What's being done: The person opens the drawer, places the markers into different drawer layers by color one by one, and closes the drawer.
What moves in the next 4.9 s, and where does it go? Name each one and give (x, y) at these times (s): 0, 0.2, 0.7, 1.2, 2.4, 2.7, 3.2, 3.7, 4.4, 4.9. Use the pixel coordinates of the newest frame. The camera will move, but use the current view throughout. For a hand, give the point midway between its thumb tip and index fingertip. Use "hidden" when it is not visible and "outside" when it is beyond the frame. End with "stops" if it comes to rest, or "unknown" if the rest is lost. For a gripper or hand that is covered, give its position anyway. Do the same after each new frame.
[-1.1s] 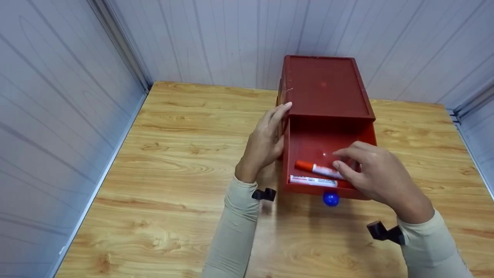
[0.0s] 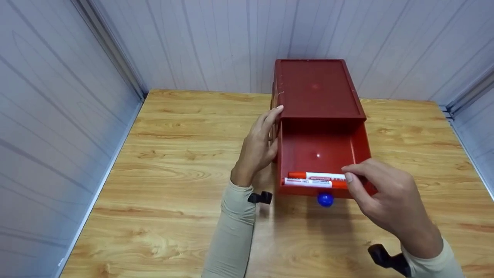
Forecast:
right hand: (342, 173) (342, 178) (340, 186) (334, 197) (318, 204) (317, 205) (318, 202) (320, 196) (320, 188) (321, 182)

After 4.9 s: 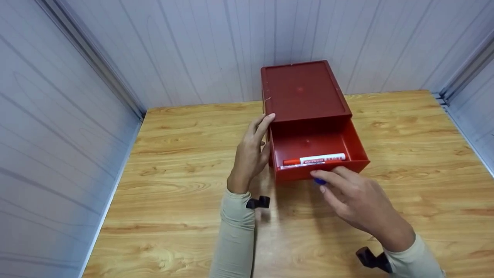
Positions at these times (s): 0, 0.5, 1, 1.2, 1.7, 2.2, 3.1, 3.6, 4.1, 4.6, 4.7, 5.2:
red plastic drawer with blue knob: (316, 151) (316, 150) (316, 147) (316, 147) (314, 143) (311, 139) (309, 132) (309, 130) stops
right hand: (314, 181) (314, 177) (312, 173) (313, 172) (308, 164) (305, 155) (301, 145) (300, 142) stops

